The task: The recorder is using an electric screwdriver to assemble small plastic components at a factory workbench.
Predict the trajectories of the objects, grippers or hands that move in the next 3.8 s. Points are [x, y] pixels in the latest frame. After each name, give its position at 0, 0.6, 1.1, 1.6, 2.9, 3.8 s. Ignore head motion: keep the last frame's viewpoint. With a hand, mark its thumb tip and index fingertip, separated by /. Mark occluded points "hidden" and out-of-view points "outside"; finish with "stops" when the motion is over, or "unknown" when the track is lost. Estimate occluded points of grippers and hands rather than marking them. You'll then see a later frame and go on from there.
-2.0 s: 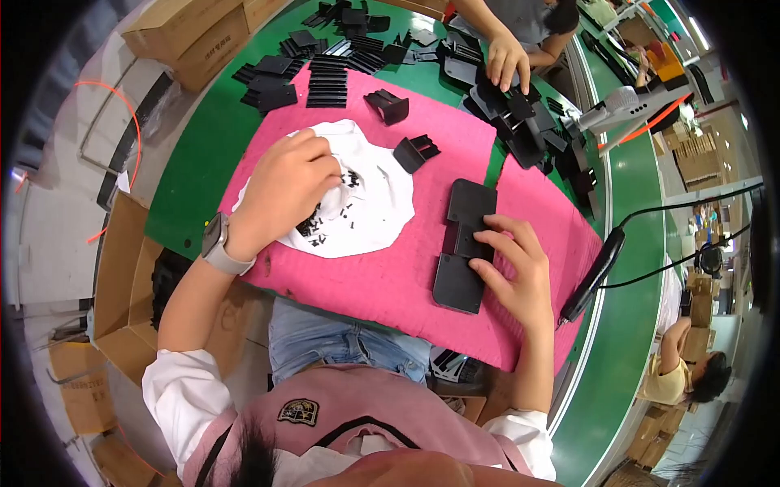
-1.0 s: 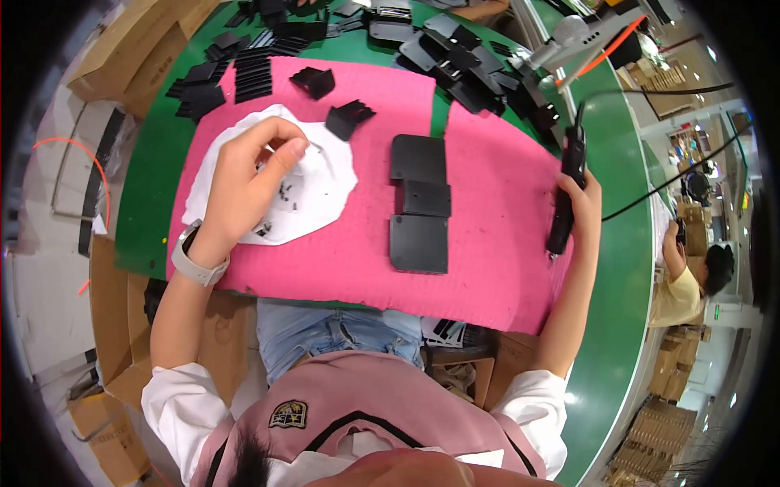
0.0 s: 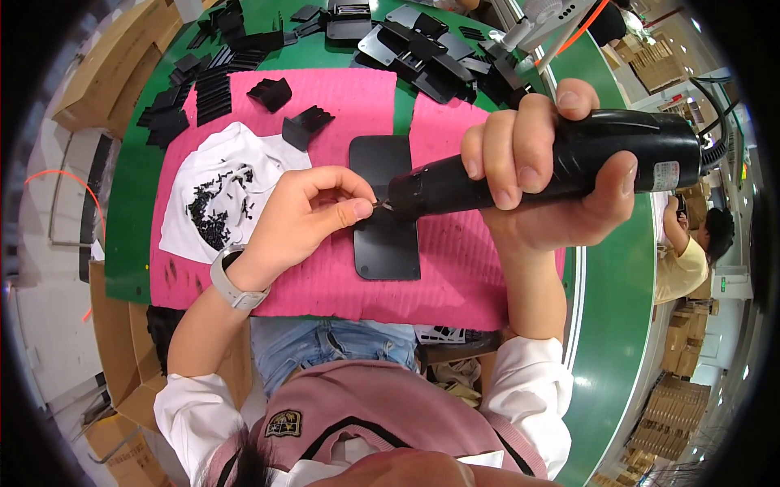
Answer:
black electric screwdriver: [567, 160] [555, 179] [550, 146] [552, 133] [508, 137] [472, 162]
left hand: [367, 207]/[368, 203] [366, 211]/[366, 205] [381, 230]/[375, 186] [374, 199]/[359, 167] [377, 195]/[359, 187] [250, 214]/[249, 204]

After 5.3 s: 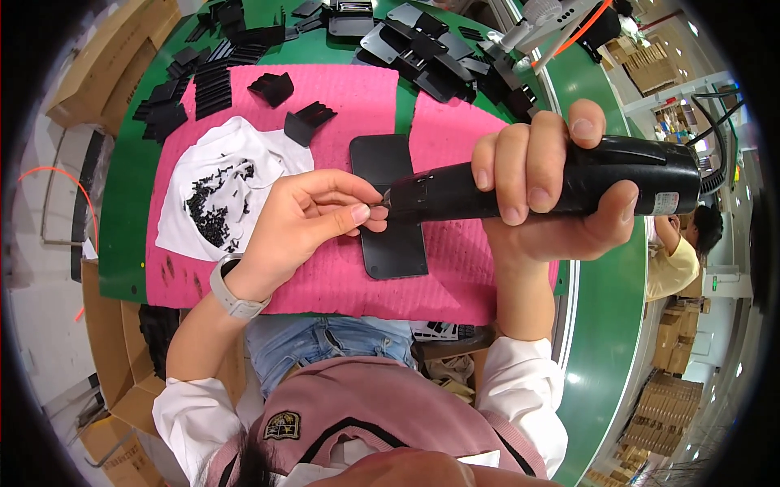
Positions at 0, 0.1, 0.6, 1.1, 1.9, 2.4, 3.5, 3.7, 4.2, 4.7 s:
black electric screwdriver: [546, 181] [543, 181] [532, 178] [512, 153] [529, 183] [546, 202] [554, 193] stops
black plastic plate with bracket: [389, 213] [389, 213] [389, 213] [388, 211] [391, 211] [392, 207] [108, 330] hidden hidden hidden
black plastic base plate: hidden hidden hidden hidden hidden hidden [424, 42] [435, 49] [248, 122] [127, 164]
left hand: [365, 210]/[374, 199] [366, 210]/[375, 199] [369, 213]/[376, 180] [371, 196]/[360, 181] [379, 203]/[360, 183] [363, 237]/[344, 178] [103, 348]/[104, 338] [124, 341]/[133, 337] [236, 231]/[217, 146] [112, 172]/[114, 153]
right hand: [638, 196]/[589, 115] [636, 197]/[588, 116] [626, 176]/[575, 108] [443, 164]/[443, 116] [410, 198]/[412, 127] [521, 187]/[556, 146] [440, 60]/[439, 18] [454, 70]/[455, 49] [366, 147]/[362, 123] [225, 89]/[231, 63]

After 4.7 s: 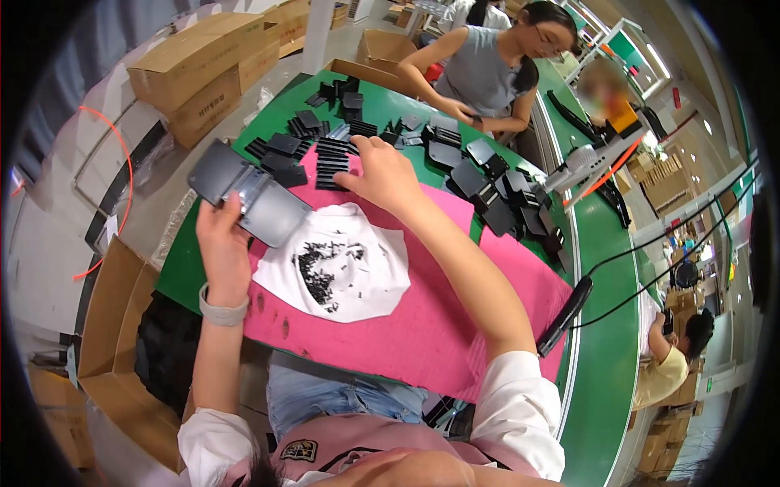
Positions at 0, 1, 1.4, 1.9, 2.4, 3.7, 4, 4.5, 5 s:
black electric screwdriver: [564, 315] [564, 315] [564, 315] [564, 315] [564, 315] [570, 293] [554, 239] [576, 274] [556, 263]
black plastic base plate: [249, 194] [307, 217] [379, 244] [375, 257] [450, 303] stops
small black plastic bracket: hidden [384, 192] [396, 237] [382, 253] [456, 298] [464, 303] stops
left hand: [233, 191]/[236, 174] [287, 207]/[300, 188] [366, 227]/[375, 214] [371, 247]/[378, 229] [355, 256]/[356, 249] [351, 213]/[357, 210] [413, 236]/[420, 231] [440, 268]/[445, 264] [439, 285]/[444, 280]
right hand: [345, 172]/[355, 151] [385, 203]/[377, 184] [399, 260]/[414, 239] [392, 276]/[396, 256] [463, 319]/[469, 306] [596, 277]/[583, 248] [592, 224]/[566, 202] [643, 280]/[612, 202] [617, 247]/[582, 213]

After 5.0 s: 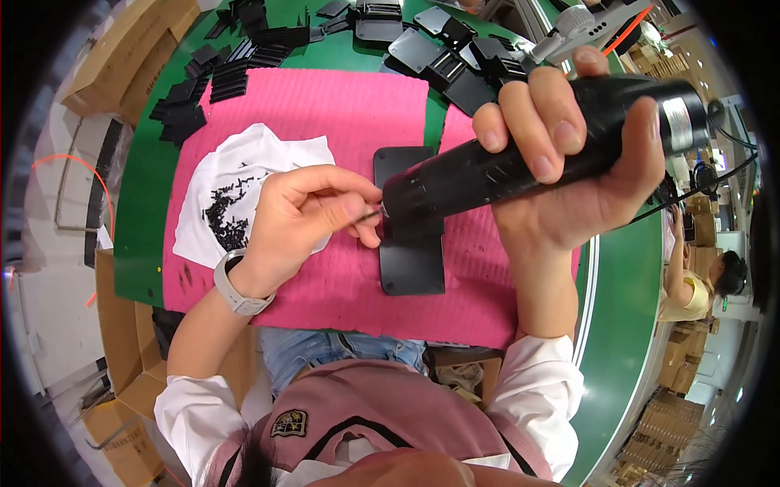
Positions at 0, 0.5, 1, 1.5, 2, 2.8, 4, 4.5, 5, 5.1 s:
black electric screwdriver: [548, 151] [547, 133] [528, 151] [498, 153] [470, 192] [455, 209] [599, 239] [597, 255] [592, 240] [600, 215]
left hand: [365, 205]/[376, 195] [384, 218]/[379, 181] [396, 208]/[383, 188] [395, 210]/[382, 191] [395, 206]/[383, 188] [394, 206]/[377, 191] [380, 212]/[369, 187] [388, 204]/[397, 192] [419, 245]/[416, 202] [408, 243]/[400, 189]
right hand: [670, 128]/[584, 50] [563, 147]/[493, 64] [528, 177]/[486, 68] [515, 194]/[482, 87] [432, 256]/[416, 137] [466, 268]/[420, 160] [671, 264]/[615, 141] [687, 278]/[675, 203] [678, 252]/[647, 177] [640, 214]/[599, 144]

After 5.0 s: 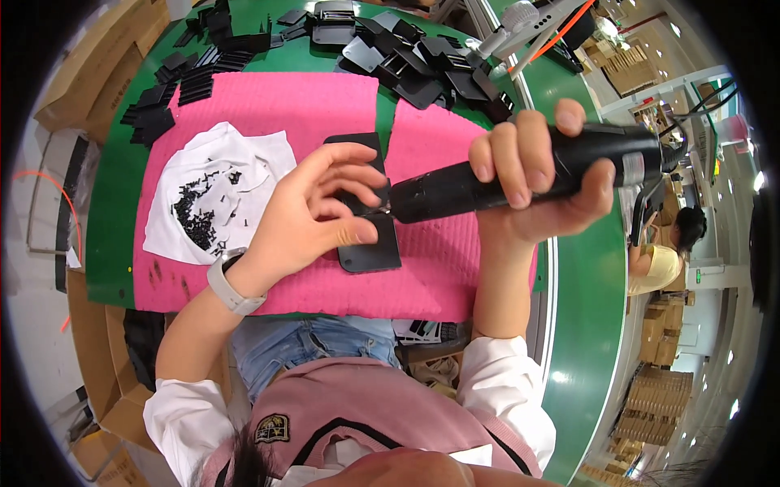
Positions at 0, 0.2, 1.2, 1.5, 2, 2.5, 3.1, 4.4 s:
black electric screwdriver: [530, 174] [532, 149] [496, 124] [560, 155] [541, 208] stops
black plastic base plate: [363, 205] [364, 202] [367, 203] [356, 157] [310, 165] [229, 215] [157, 396] hidden
small black plastic bracket: [369, 201] [370, 195] [373, 196] [361, 188] [342, 176] hidden hidden hidden
black plastic base plate: hidden hidden hidden hidden hidden hidden [422, 70] [132, 155]
left hand: [378, 216]/[373, 179] [368, 223]/[358, 171] [358, 213]/[358, 177] [407, 239]/[364, 177] [311, 156]/[307, 137] [185, 200]/[175, 170] [160, 394]/[166, 395] [97, 164]/[103, 144]
right hand: [620, 181]/[574, 119] [575, 153]/[529, 102] [421, 133]/[422, 109] [514, 147]/[515, 112] [419, 212]/[426, 160] [348, 266]/[323, 231] [433, 61]/[430, 46] [207, 98]/[199, 78]

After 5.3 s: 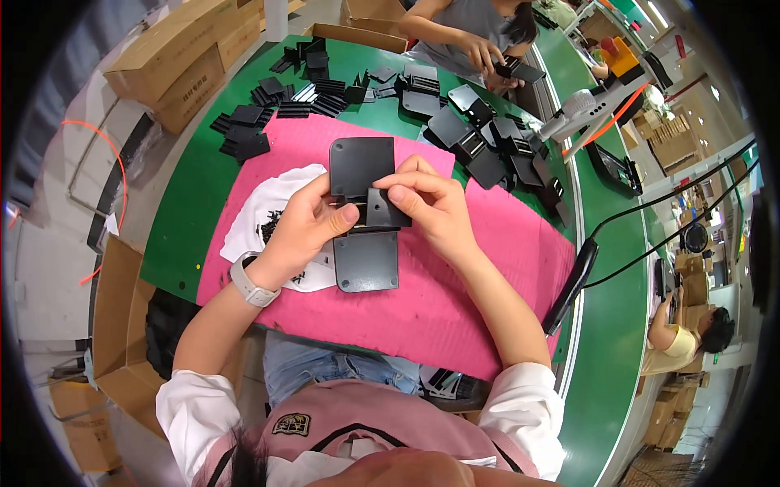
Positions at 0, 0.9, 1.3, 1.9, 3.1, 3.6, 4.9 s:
black electric screwdriver: [570, 286] [570, 286] [570, 286] [570, 286] [592, 312] [556, 302] [559, 248]
black plastic base plate: [364, 214] [368, 248] [420, 274] [424, 275] [424, 275] [424, 275] hidden
small black plastic bracket: [388, 208] [381, 236] [423, 272] [430, 273] [430, 273] hidden hidden
left hand: [360, 207]/[365, 176] [369, 246]/[376, 215] [333, 229]/[334, 213] [284, 212]/[277, 207] [403, 254]/[411, 239] [403, 258]/[411, 241] unknown
right hand: [385, 199]/[376, 186] [381, 238]/[397, 196] [435, 256]/[447, 239] [539, 253]/[553, 244] [628, 355]/[624, 266] [600, 325]/[582, 250] [524, 249]/[520, 218]

